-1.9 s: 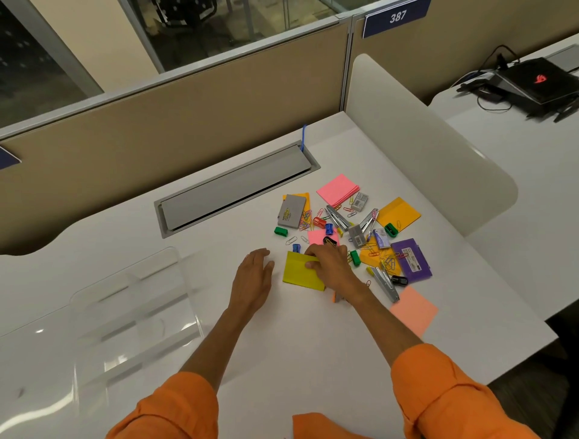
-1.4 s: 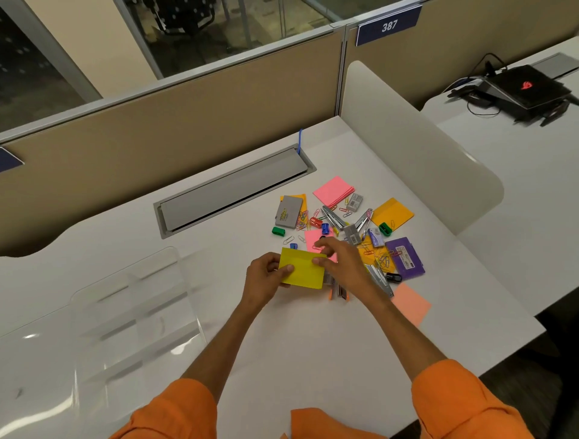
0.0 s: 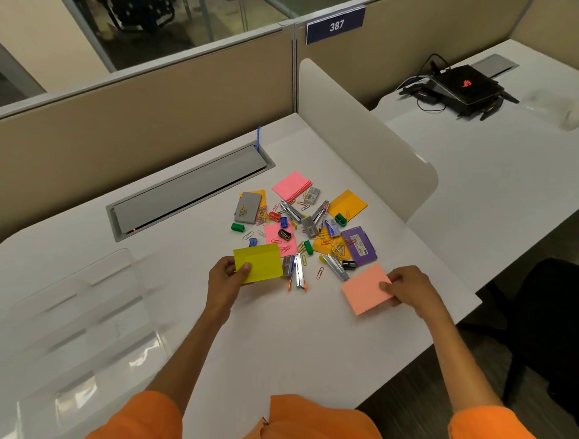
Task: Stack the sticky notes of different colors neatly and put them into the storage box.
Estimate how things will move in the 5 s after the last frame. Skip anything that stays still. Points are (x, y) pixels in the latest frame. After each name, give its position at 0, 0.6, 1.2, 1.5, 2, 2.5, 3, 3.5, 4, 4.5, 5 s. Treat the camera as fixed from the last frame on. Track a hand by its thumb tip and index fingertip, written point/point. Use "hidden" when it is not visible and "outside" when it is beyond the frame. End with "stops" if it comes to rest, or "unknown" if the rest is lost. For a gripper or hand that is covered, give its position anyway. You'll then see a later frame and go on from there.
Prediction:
yellow-green sticky note pad: (259, 263) (257, 284) hidden hidden hidden hidden hidden hidden hidden hidden hidden
peach sticky note pad: (367, 290) (265, 260) (257, 271) (250, 269) (244, 268) (244, 268) (245, 265) hidden hidden hidden hidden
orange sticky note pad: (347, 205) (347, 205) (347, 205) (343, 204) (344, 207) (347, 196) (285, 224) (241, 264) (236, 269) (227, 269) (230, 268)
left hand: (248, 265)/(243, 261) (239, 270)/(246, 265) (247, 270)/(247, 265) (241, 268)/(240, 262) (235, 267)/(234, 262) (235, 265)/(231, 261) (233, 266)/(233, 260) (227, 258)/(226, 259) (226, 261)/(218, 263) (215, 260)/(207, 265) (217, 259)/(208, 264)
right hand: (380, 283)/(384, 283) (281, 263)/(286, 254) (275, 259)/(284, 252) (343, 212)/(354, 206) (345, 211)/(361, 207) (359, 188)/(363, 189) (297, 220)/(302, 219) (255, 256)/(264, 252) (282, 197)/(296, 192) (282, 192)/(304, 177) (287, 190)/(303, 178)

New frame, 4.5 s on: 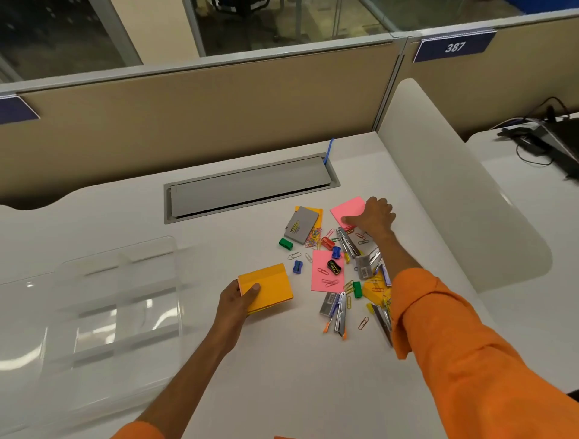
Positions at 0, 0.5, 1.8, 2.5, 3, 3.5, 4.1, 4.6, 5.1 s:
orange sticky note pad: (265, 287) (268, 285) (238, 298) (225, 292) (230, 286) (229, 289) (228, 290) hidden hidden
pink sticky note pad: (348, 212) (350, 212) (267, 293) (255, 290) (259, 288) (258, 289) (259, 288) (261, 294) hidden
orange sticky note pad: (317, 216) (317, 216) (317, 216) (317, 216) (315, 217) (320, 213) (334, 200) (277, 271) (254, 299)
left hand: (257, 279)/(245, 276) (259, 277)/(247, 275) (261, 295)/(258, 287) (247, 291)/(244, 283) (249, 288)/(247, 281) (249, 290)/(246, 283) (246, 290)/(245, 282) (241, 289)/(246, 283) (251, 295)/(238, 287)
right hand: (342, 218)/(370, 208) (347, 217)/(368, 207) (285, 287)/(293, 273) (324, 212)/(323, 208) (325, 212)/(321, 211) (338, 207)/(335, 211) (355, 203)/(355, 203) (303, 272)/(304, 269) (279, 303)/(285, 296)

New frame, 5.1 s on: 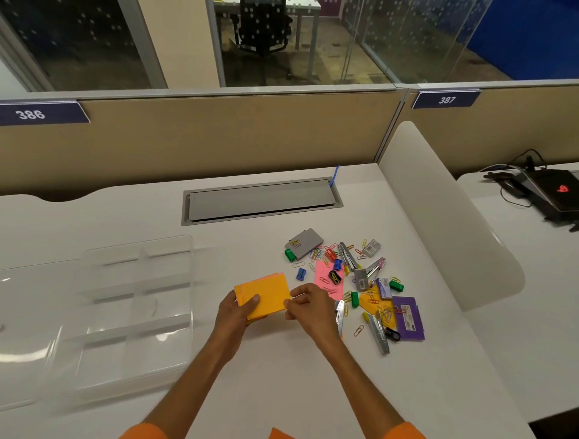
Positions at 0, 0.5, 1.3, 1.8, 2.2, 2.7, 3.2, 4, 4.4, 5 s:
pink sticky note pad: (329, 280) (329, 280) (328, 281) (327, 280) (327, 280) (324, 280) (341, 277) (301, 303) (284, 309) (281, 312)
left hand: (261, 291)/(247, 287) (258, 297)/(247, 289) (254, 299)/(243, 291) (257, 300)/(247, 291) (258, 300)/(248, 292) (261, 299)/(251, 291) (261, 299)/(250, 292) (267, 301)/(268, 294) (275, 304)/(273, 296) (277, 308)/(276, 296)
right hand: (287, 301)/(292, 296) (351, 303)/(355, 300) (343, 286)/(350, 282) (340, 287)/(351, 280) (338, 282)/(345, 285) (334, 284)/(342, 283) (350, 277)/(351, 281) (307, 288)/(302, 282) (288, 293)/(288, 287) (278, 331)/(304, 291)

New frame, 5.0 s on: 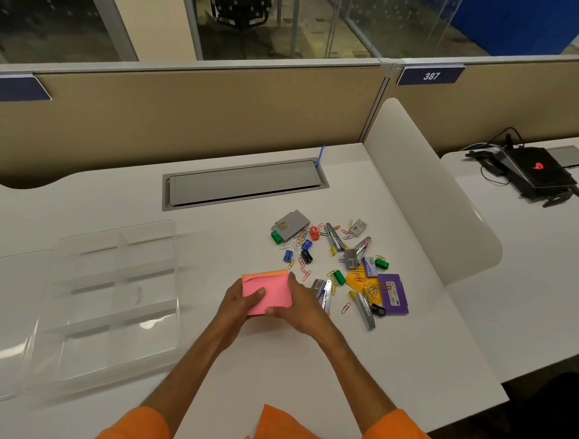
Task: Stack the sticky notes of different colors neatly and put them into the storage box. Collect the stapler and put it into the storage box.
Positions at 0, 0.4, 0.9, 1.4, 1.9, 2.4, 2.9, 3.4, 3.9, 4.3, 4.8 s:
pink sticky note pad: (268, 293) (267, 297) (260, 300) (215, 309) (135, 326) (91, 338) (77, 347) (82, 346) (88, 347) stops
left hand: (264, 290)/(262, 278) (270, 293)/(266, 281) (257, 297)/(254, 284) (203, 313)/(202, 297) (93, 324)/(105, 314) outside/(12, 305) (36, 353)/(21, 311) (39, 360)/(23, 313) outside (59, 331)/(40, 293) (183, 308)/(166, 274)
right hand: (266, 312)/(291, 272) (275, 320)/(275, 273) (267, 323)/(264, 278) (214, 320)/(237, 291) (150, 322)/(154, 330) (102, 333)/(100, 353) (76, 341)/(80, 357) (79, 339)/(93, 337) (94, 322)/(123, 287) (136, 314)/(163, 282) (233, 302)/(252, 273)

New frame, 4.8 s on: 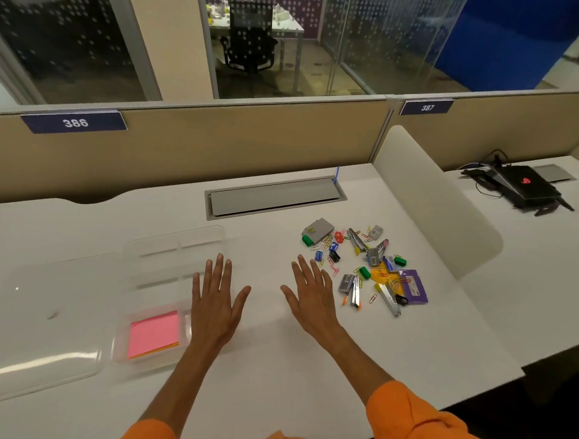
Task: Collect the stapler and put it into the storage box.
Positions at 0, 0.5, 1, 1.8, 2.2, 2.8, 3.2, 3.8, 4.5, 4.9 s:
small staple box: (346, 283) (346, 284) (346, 284) (386, 269) (404, 275) (407, 268) (411, 261) hidden hidden (402, 261)
small staple box: (374, 257) (374, 257) (374, 257) (374, 257) (374, 257) (376, 254) (367, 236) hidden hidden (367, 230)
small staple box: (390, 263) (390, 263) (390, 263) (390, 263) (390, 263) (390, 263) (390, 263) (390, 263) (395, 261) (402, 239)
left hand: (248, 288)/(230, 263) (301, 278)/(283, 254) (320, 279)/(302, 257) (359, 264)/(355, 249) (378, 256)/(372, 241) (385, 257)/(378, 250) (375, 232)/(379, 231) (371, 235)/(378, 217) (378, 238)/(380, 223) (384, 226)/(381, 224)
right hand: (286, 285)/(298, 264) (332, 285)/(345, 261) (340, 292)/(352, 263) (380, 270)/(395, 252) (398, 278)/(413, 260) (402, 273)/(412, 256) (402, 258)/(408, 252) (395, 273)/(394, 251) (394, 267)/(398, 251) (405, 240)/(403, 238)

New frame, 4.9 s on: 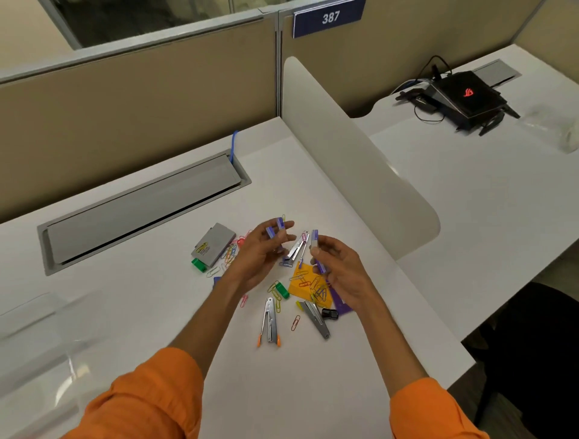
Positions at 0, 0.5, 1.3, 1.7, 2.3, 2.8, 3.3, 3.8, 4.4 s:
small staple box: (320, 266) (296, 257) (165, 349) (98, 411) outside stops
small staple box: (271, 233) (244, 262) (102, 380) outside outside stops
small staple box: (280, 224) (251, 249) (114, 355) (44, 432) (58, 431) stops
small staple box: (314, 240) (280, 265) (145, 367) (79, 429) (87, 432) (87, 432) (87, 432) (87, 432) hidden
left hand: (284, 232)/(285, 223) (225, 243)/(247, 233) (48, 381)/(87, 353) outside/(4, 437) outside outside (116, 372)/(146, 369) (257, 321)/(255, 326) (279, 316)/(260, 316)
right hand: (312, 250)/(314, 241) (282, 262)/(279, 242) (147, 344)/(115, 355) (67, 410)/(42, 423) (42, 428)/(25, 424) (62, 413)/(52, 406) (193, 364)/(188, 358) (301, 325)/(306, 323) (301, 323)/(319, 316)

